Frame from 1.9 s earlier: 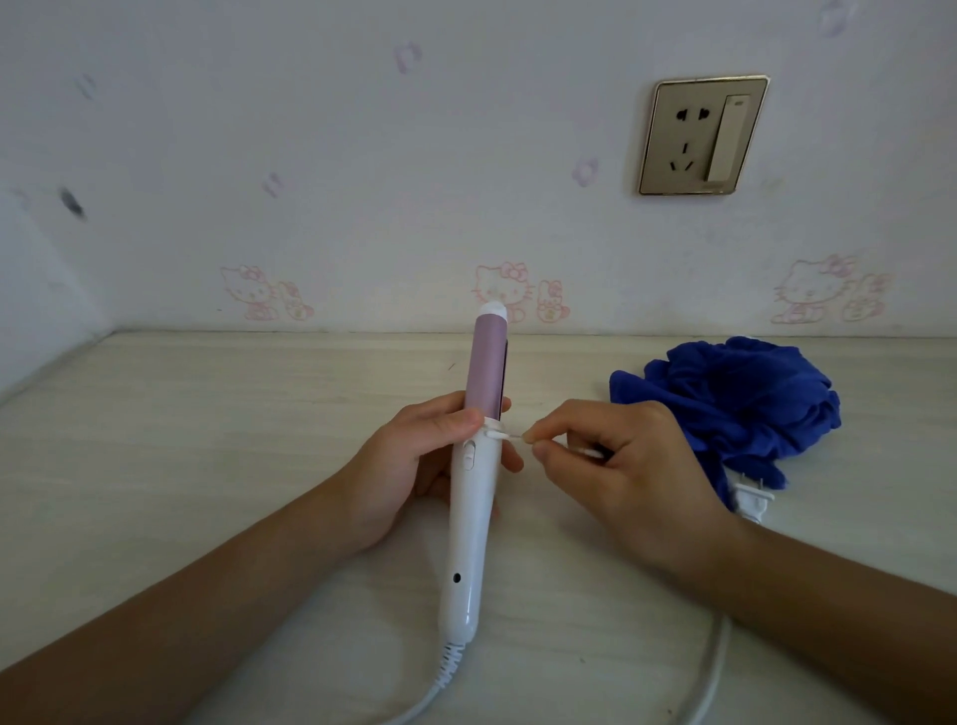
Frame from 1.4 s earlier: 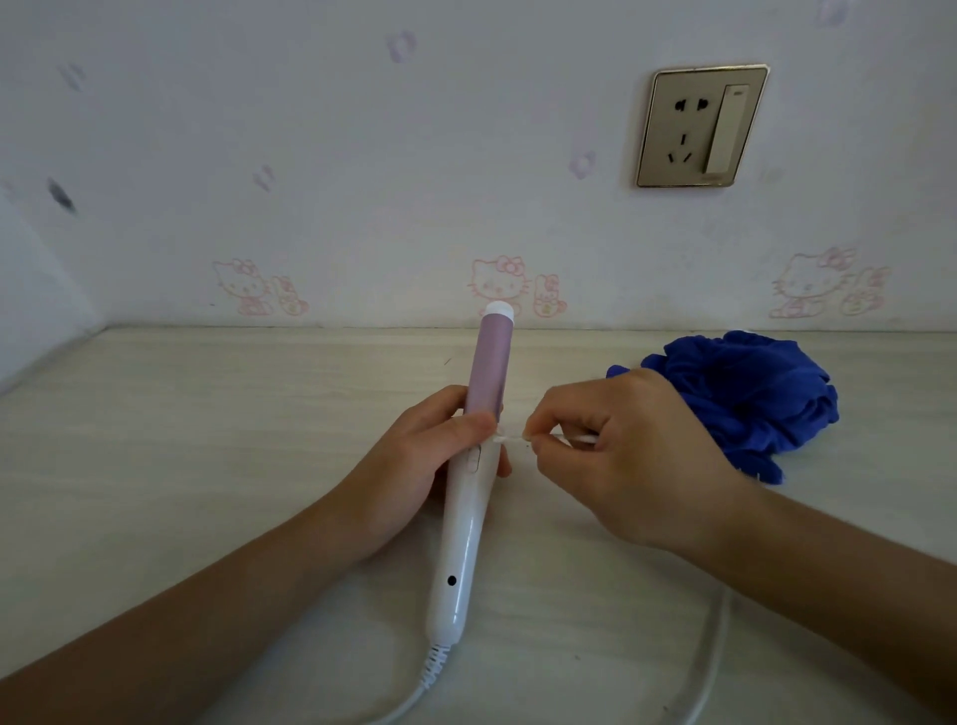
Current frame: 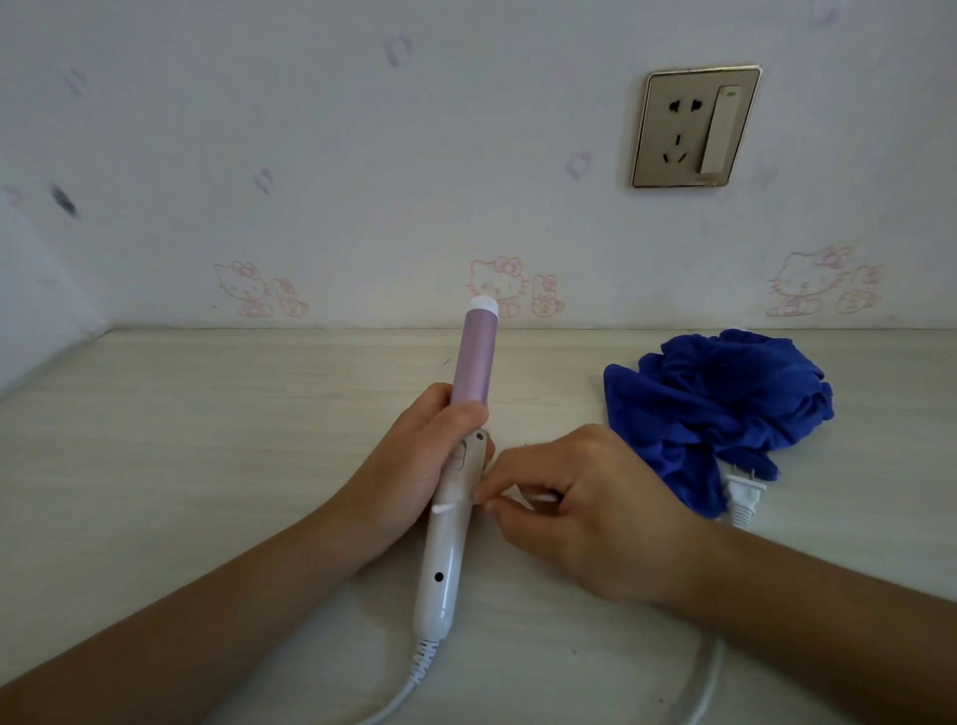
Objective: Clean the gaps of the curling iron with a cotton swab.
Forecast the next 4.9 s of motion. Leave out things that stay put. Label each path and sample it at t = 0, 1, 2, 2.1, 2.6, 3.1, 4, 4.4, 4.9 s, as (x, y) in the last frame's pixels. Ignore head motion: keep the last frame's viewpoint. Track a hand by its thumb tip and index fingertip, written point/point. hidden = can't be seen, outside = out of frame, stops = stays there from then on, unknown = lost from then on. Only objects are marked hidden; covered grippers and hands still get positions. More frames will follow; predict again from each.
white and purple curling iron: (462, 463) (468, 457) (471, 469) (471, 469) (473, 466) (470, 460) (481, 457) (485, 466) (486, 473)
cotton swab: (478, 502) (499, 472) (510, 449) (500, 494) (508, 479) (502, 562) (509, 516) (521, 445) (523, 458)
left hand: (484, 406)/(482, 420) (489, 399)/(491, 410) (480, 410)/(494, 400) (478, 412)/(496, 402) (472, 407)/(502, 404) (469, 403)/(486, 400) (466, 397)/(501, 414) (486, 400)/(514, 408) (485, 403)/(513, 409)
right hand: (492, 495)/(480, 507) (511, 465)/(495, 473) (525, 447)/(513, 456) (513, 485)/(503, 498) (521, 475)/(513, 490) (519, 552)/(521, 572) (520, 509)/(527, 525) (530, 443)/(533, 459) (533, 450)/(535, 465)

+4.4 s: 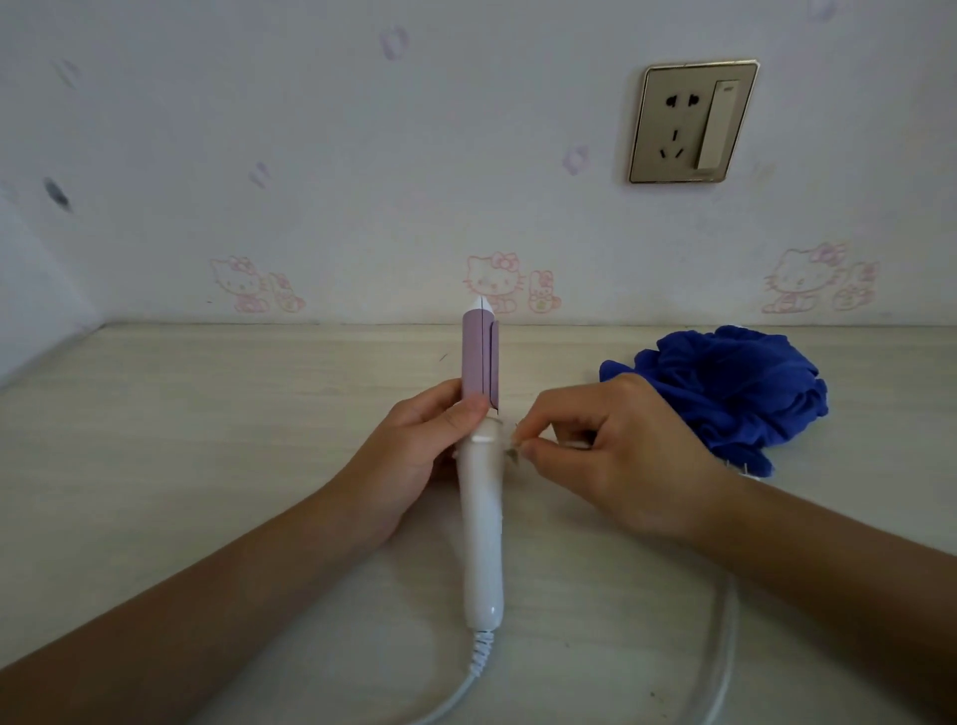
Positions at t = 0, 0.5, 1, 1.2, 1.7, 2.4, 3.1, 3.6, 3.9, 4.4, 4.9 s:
white and purple curling iron: (480, 462) (482, 469) (481, 468) (479, 470) (470, 457) (467, 449) (469, 449) (468, 432) (464, 428) (455, 402) (489, 437)
cotton swab: (516, 441) (518, 454) (538, 437) (538, 429) (530, 446) (524, 425) (496, 477) (500, 479) (503, 463) (549, 386) (537, 397)
left hand: (481, 396)/(510, 404) (480, 399)/(509, 405) (481, 398)/(512, 400) (480, 397)/(511, 400) (467, 393)/(503, 387) (460, 389)/(496, 383) (488, 395)/(489, 389) (464, 370)/(499, 372) (484, 375)/(496, 383) (492, 402)/(492, 348) (520, 443)/(523, 420)
right hand: (525, 439)/(528, 455) (527, 446)/(530, 461) (553, 433)/(552, 451) (549, 427)/(549, 445) (540, 439)/(542, 457) (537, 425)/(540, 443) (507, 469)/(508, 485) (508, 471)/(505, 488) (514, 458)/(503, 471) (566, 386)/(558, 400) (552, 396)/(541, 404)

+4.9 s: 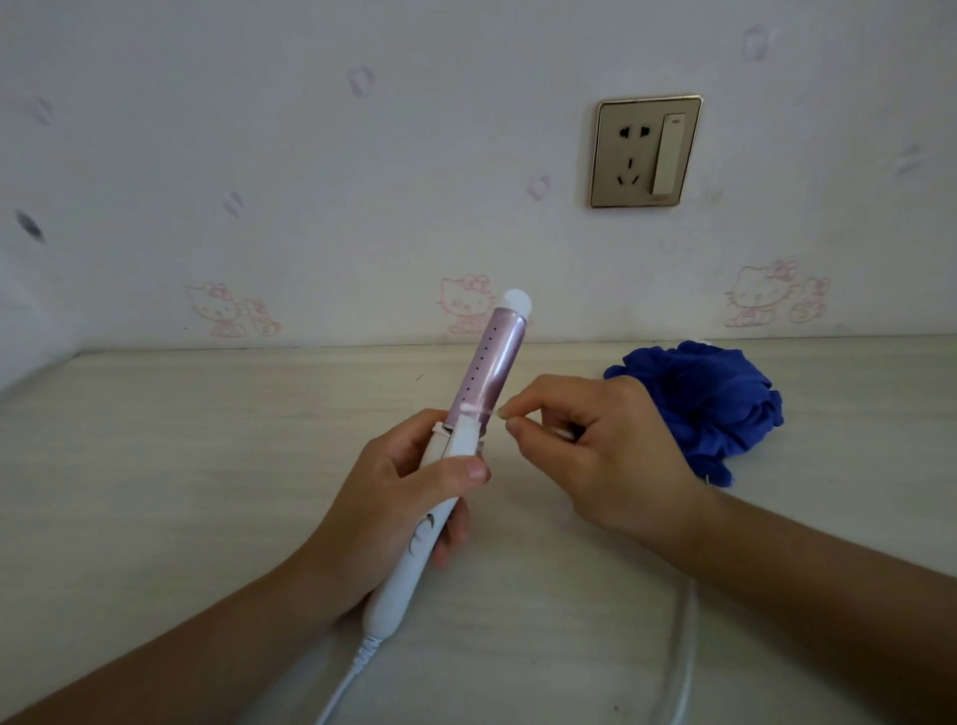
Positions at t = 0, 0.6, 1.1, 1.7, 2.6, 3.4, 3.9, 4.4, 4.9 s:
cotton swab: (502, 417) (510, 421) (555, 362) (507, 414) (547, 363) (507, 413) (513, 406) (543, 365) (529, 389)
left hand: (483, 463)/(489, 439) (487, 472)/(494, 455) (489, 476)/(502, 456) (474, 446)/(485, 464) (483, 465)/(501, 450) (475, 446)/(498, 437) (479, 469)/(494, 450) (483, 478)/(493, 427) (438, 409)/(488, 422)
right hand: (516, 415)/(507, 424) (523, 423)/(514, 429) (571, 363)/(559, 372) (524, 414)/(511, 426) (559, 365)/(550, 376) (522, 415)/(510, 423) (527, 404)/(519, 419) (557, 363)/(549, 378) (542, 390)/(534, 402)

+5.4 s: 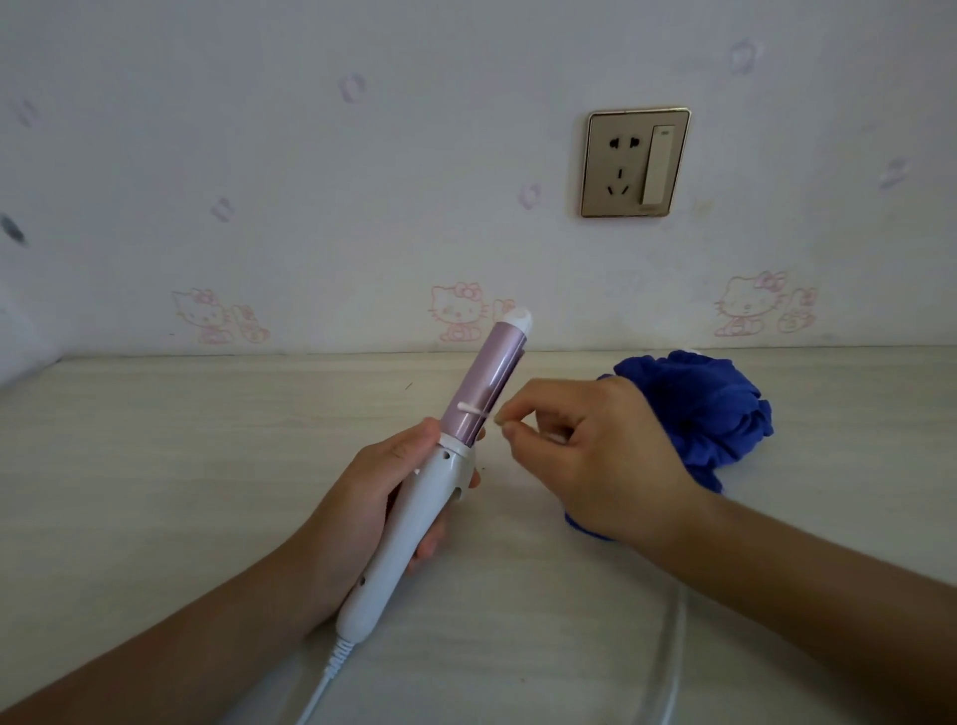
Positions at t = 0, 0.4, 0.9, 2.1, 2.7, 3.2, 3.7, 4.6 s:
white and purple curling iron: (441, 471) (441, 474) (439, 477) (444, 495) (440, 480) (435, 482) (437, 484) (426, 478)
cotton swab: (498, 420) (499, 419) (504, 415) (548, 358) (540, 361) (500, 417) (485, 445) (482, 441)
left hand: (434, 422)/(485, 452) (447, 433)/(479, 437) (446, 434)/(481, 437) (474, 465)/(488, 445) (454, 433)/(482, 416) (459, 459)/(473, 455) (465, 464)/(479, 435) (422, 423)/(483, 449)
right hand: (513, 418)/(505, 431) (515, 420)/(505, 431) (519, 411)/(515, 425) (564, 355)/(554, 373) (555, 361)/(547, 377) (515, 414)/(510, 430) (493, 441)/(488, 457) (493, 442)/(490, 454)

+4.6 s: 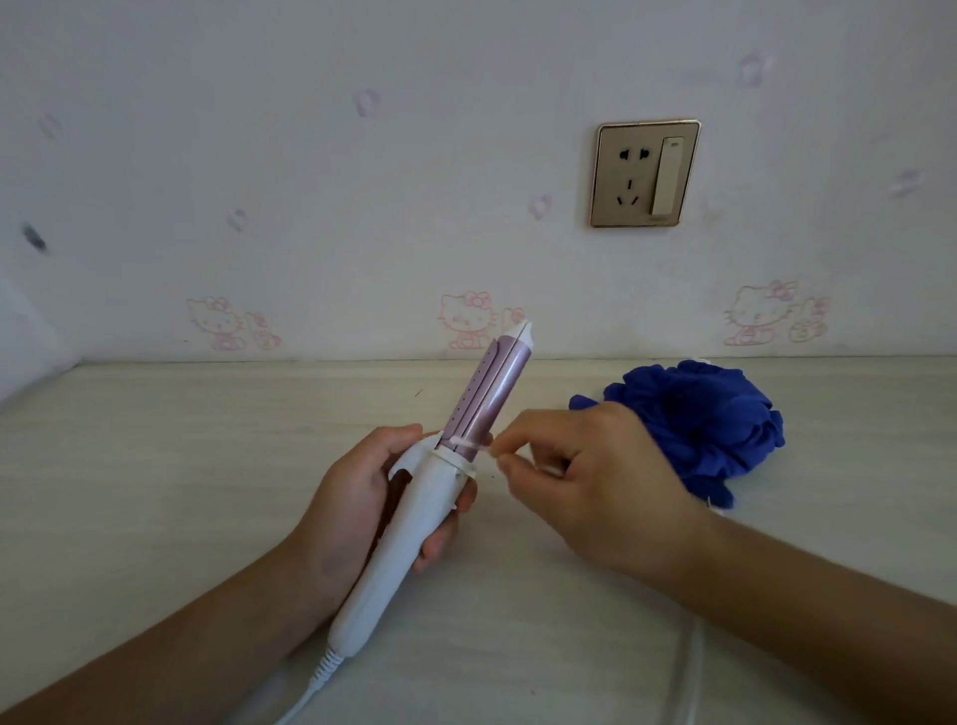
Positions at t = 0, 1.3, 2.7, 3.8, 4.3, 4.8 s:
white and purple curling iron: (437, 486) (445, 471) (456, 475) (467, 472) stops
cotton swab: (492, 450) (505, 439) (511, 440) (535, 413) (506, 458) (514, 441)
left hand: (433, 432)/(492, 458) (454, 447)/(484, 465) (464, 461)/(490, 427) (464, 445)/(486, 494) (463, 449)/(482, 492) (476, 453)/(484, 497)
right hand: (503, 451)/(500, 463) (516, 436)/(514, 452) (520, 434)/(514, 444) (551, 411)/(542, 423) (519, 455)/(503, 458) (525, 437)/(518, 448)

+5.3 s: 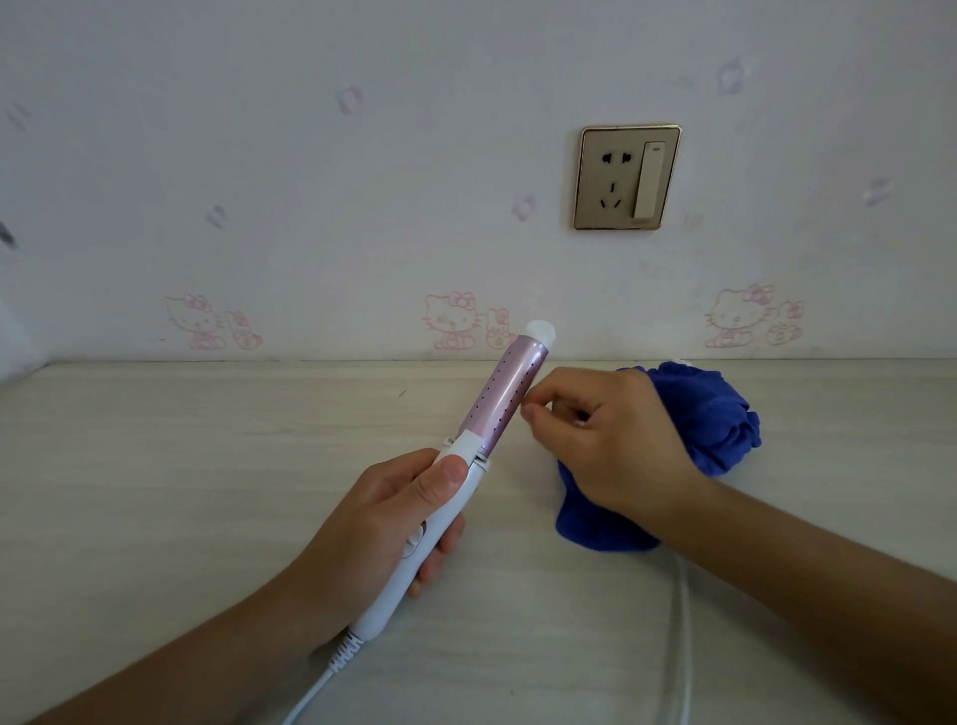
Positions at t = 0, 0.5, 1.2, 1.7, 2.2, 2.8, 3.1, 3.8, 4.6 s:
cotton swab: (523, 402) (539, 381) (537, 380) (491, 453) (536, 392) (553, 358) (496, 449) (491, 462) (493, 464)
right hand: (535, 404)/(533, 421) (544, 381)/(540, 396) (537, 375)/(541, 392) (499, 448)/(493, 462) (544, 385)/(533, 397) (556, 354)/(559, 377) (497, 444)/(504, 463) (495, 457)/(522, 482) (500, 460)/(549, 487)

